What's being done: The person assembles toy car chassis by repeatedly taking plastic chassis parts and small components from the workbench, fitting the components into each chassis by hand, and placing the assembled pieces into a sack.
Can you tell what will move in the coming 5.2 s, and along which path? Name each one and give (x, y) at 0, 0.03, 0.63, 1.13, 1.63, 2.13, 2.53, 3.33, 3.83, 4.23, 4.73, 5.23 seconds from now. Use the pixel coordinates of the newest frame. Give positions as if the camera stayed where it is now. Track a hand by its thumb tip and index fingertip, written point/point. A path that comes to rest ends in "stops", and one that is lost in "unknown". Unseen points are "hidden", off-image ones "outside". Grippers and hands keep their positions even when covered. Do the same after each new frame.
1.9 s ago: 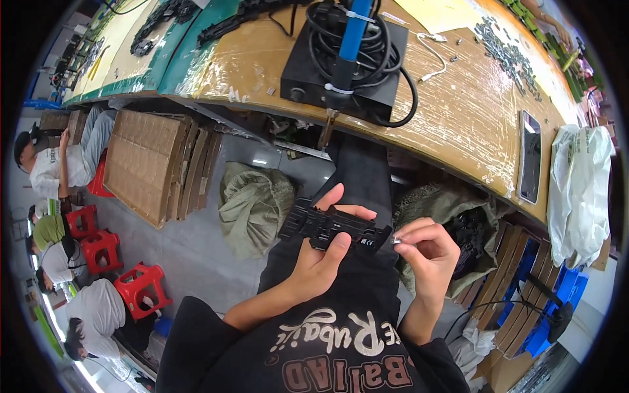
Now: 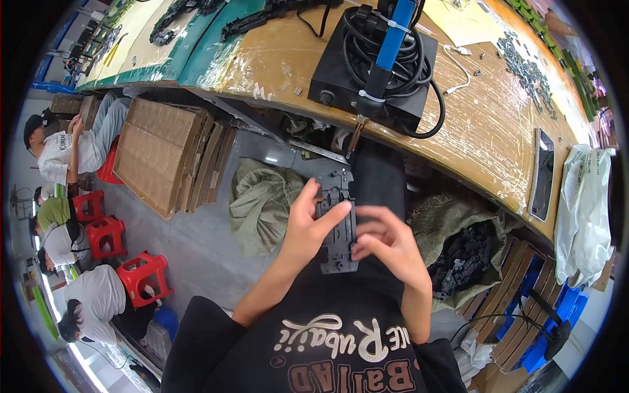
black plastic toy car chassis: (337, 221) (337, 219) (339, 212) (338, 211) (338, 211) (339, 210) (338, 204) (338, 203) (337, 202) (337, 207) (364, 224) (462, 267)
left hand: (348, 207)/(341, 185) (348, 204)/(341, 183) (350, 193)/(344, 175) (349, 190)/(343, 174) (349, 190)/(343, 173) (349, 190)/(343, 173) (349, 184)/(343, 167) (349, 195)/(343, 170) (349, 192)/(342, 166) (348, 199)/(342, 169) (367, 229)/(368, 197) (298, 179)/(300, 165)
right hand: (363, 235)/(365, 206) (361, 239)/(362, 210) (358, 244)/(353, 220) (356, 242)/(352, 218) (356, 241)/(352, 218) (355, 239)/(351, 217) (356, 235)/(351, 212) (351, 236)/(352, 212) (352, 236)/(351, 210) (352, 237)/(353, 215) (366, 252)/(373, 238) (455, 277)/(468, 276)

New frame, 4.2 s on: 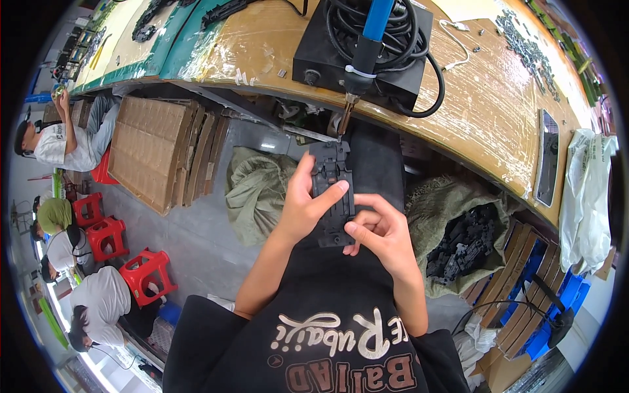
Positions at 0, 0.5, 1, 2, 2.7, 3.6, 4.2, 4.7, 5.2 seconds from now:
black plastic toy car chassis: (332, 195) (362, 210) (464, 251) hidden hidden hidden hidden hidden hidden
black plastic toy car chassis: (225, 12) (225, 12) (225, 12) (225, 12) (225, 12) (225, 12) (225, 12) (236, 13) (209, 100)
open green woven sack of chassis: (457, 234) (457, 234) (457, 234) (460, 236) (466, 234) (455, 239) (468, 245) stops
left hand: (343, 185)/(336, 154) (365, 215)/(365, 182) (291, 166)/(293, 151) (416, 214)/(414, 193) (411, 186)/(417, 187) (416, 214)/(414, 193) (213, 103)/(212, 88) (234, 24)/(226, 14) (183, 112)/(202, 120)
right hand: (349, 226)/(350, 202) (365, 239)/(372, 224) (458, 262)/(471, 261) (449, 241)/(469, 232) (433, 241)/(445, 225) (503, 206)/(517, 196) (512, 57)/(512, 51) (517, 93)/(514, 84) (501, 156)/(504, 151)

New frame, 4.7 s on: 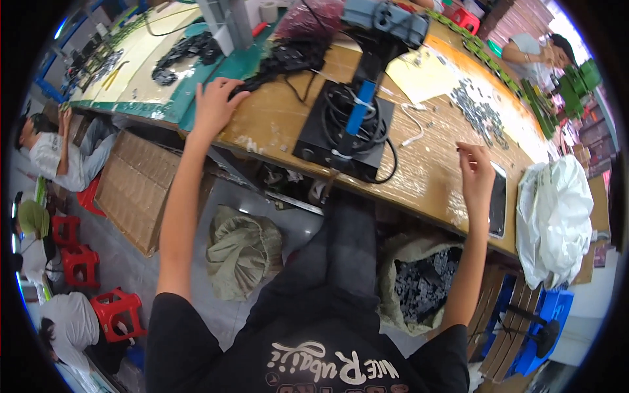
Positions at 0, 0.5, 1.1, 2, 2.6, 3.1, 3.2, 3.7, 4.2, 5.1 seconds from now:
black plastic toy car chassis: (248, 85) (229, 159) (350, 274) (354, 278) (355, 275) (351, 278) (347, 283) (312, 295) (324, 248) (326, 246)
small silver metal component: hidden (447, 199) (391, 260) (390, 261) (384, 261) hidden hidden hidden hidden hidden
left hand: (246, 95)/(239, 84) (208, 164)/(219, 175) (342, 286)/(340, 269) (345, 291)/(344, 274) (340, 291)/(341, 273) (329, 280)/(341, 272) (326, 257)/(344, 261) (326, 273)/(346, 274) (318, 224)/(320, 218) (324, 226)/(320, 214)
right hand: (463, 154)/(460, 147) (448, 206)/(451, 201) (391, 266)/(400, 258) (388, 263)/(400, 259) (384, 263)/(394, 259) (387, 260)/(395, 255) (381, 265)/(389, 260) (350, 268)/(352, 261) (340, 266)/(333, 245) (342, 262)/(335, 241)

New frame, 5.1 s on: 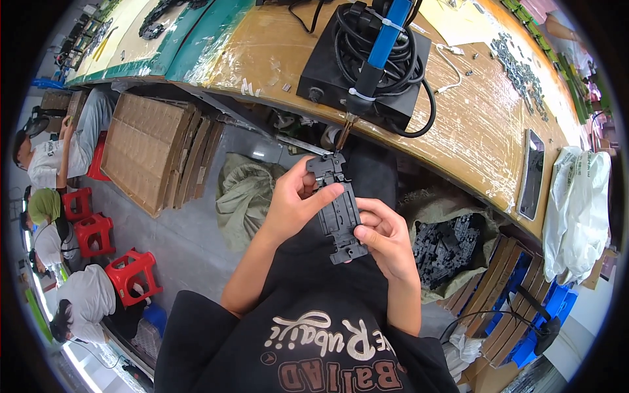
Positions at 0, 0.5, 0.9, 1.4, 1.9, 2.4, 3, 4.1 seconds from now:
black plastic toy car chassis: (337, 208) (333, 205) (335, 204) (367, 208) (451, 251) hidden hidden hidden
black plastic toy car chassis: hidden hidden hidden hidden hidden outside (207, 59) (316, 195)
left hand: (336, 183)/(332, 167) (335, 179)/(331, 163) (336, 175)/(331, 161) (310, 165)/(309, 152) (259, 3)/outside (238, 3)/outside (199, 78)/(192, 73) (297, 190)/(276, 163)
right hand: (356, 229)/(349, 201) (353, 226)/(346, 200) (356, 223)/(348, 197) (386, 229)/(388, 209) (451, 262)/(463, 256) (518, 132)/(519, 122) (514, 85)/(512, 83) (420, 221)/(424, 202)

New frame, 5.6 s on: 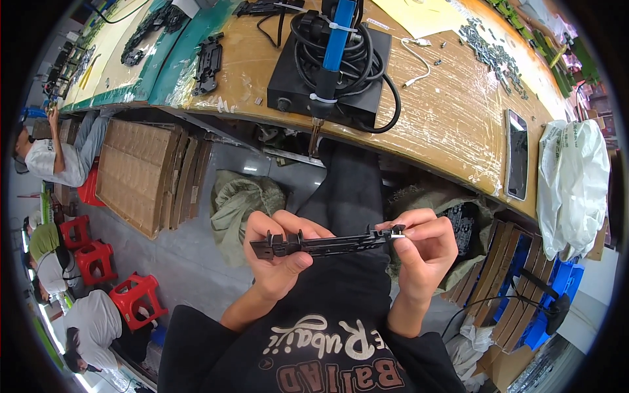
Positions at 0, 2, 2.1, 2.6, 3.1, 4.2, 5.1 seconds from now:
black plastic toy car chassis: (324, 245) (313, 212) (313, 210) (313, 210) (313, 206) (328, 224) hidden
left hand: (309, 260)/(279, 240) (313, 185)/(313, 171) (312, 185)/(312, 171) (314, 189)/(311, 174) (314, 181)/(311, 170) (334, 213)/(328, 189) (196, 126)/(184, 117)
right hand: (391, 241)/(408, 236) (333, 234)/(329, 210) (333, 233)/(329, 209) (332, 237)/(329, 209) (331, 233)/(330, 203) (341, 247)/(341, 227) (492, 210)/(495, 196)

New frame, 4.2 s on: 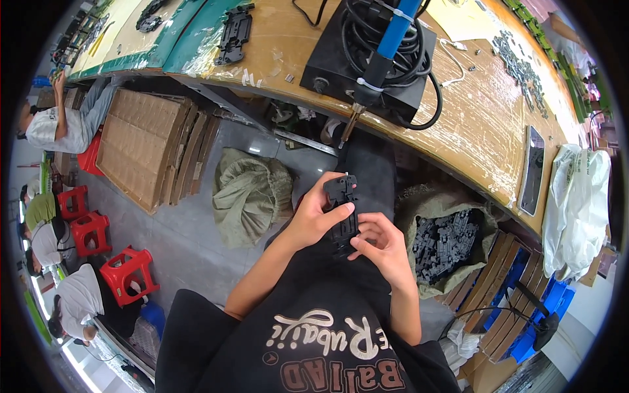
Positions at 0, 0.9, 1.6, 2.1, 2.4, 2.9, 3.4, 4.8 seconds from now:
black plastic toy car chassis: (234, 34) (234, 34) (211, 30) (280, 145) (377, 191) (330, 187) (327, 219) (322, 261)
small silver metal component: hidden hidden hidden hidden hidden (414, 215) (401, 224) hidden
left hand: (352, 204)/(347, 179) (212, 99)/(199, 89) (211, 48)/(206, 43) (262, 207)/(284, 128) (363, 234)/(376, 176) (371, 204)/(389, 176) (370, 232)/(383, 205) (347, 226)/(368, 223)
right hand: (353, 241)/(355, 219) (503, 220)/(507, 206) (514, 79)/(516, 72) (502, 79)/(504, 75) (499, 84)/(501, 84) (416, 219)/(420, 211) (404, 231)/(416, 226) (377, 214)/(376, 209)

